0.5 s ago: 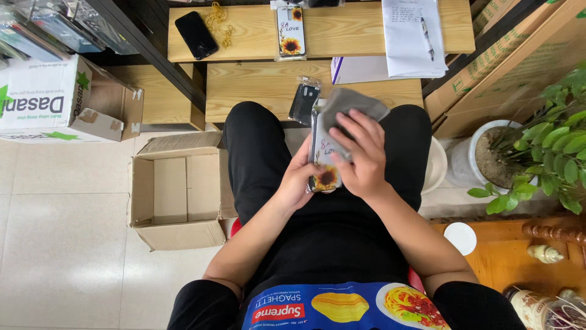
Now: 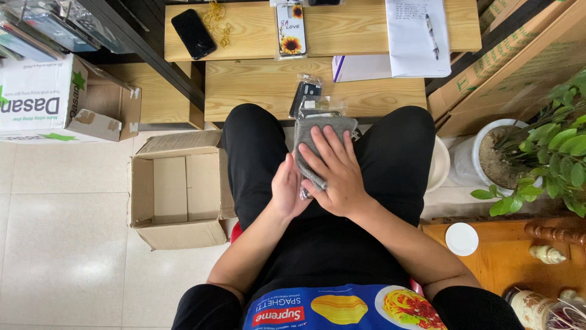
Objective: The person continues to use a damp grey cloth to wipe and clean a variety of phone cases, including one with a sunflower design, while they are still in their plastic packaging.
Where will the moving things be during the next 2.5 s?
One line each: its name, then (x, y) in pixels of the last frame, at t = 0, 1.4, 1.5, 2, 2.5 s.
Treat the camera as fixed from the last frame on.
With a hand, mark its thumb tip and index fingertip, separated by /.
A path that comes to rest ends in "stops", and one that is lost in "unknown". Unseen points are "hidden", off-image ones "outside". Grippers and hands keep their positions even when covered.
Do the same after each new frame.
grey cleaning cloth: (322, 147) (314, 151) (310, 157) (300, 179) (357, 142)
sunflower phone case in plastic packaging: (316, 151) (306, 150) (306, 145) (285, 121) (313, 148)
left hand: (290, 158)/(311, 138) (279, 162)/(296, 135) (276, 155)/(293, 129) (274, 139)/(262, 102) (303, 166)/(290, 131)
right hand: (299, 184)/(299, 149) (297, 196)/(290, 157) (296, 202)/(287, 166) (301, 220)/(282, 193) (367, 152)/(345, 119)

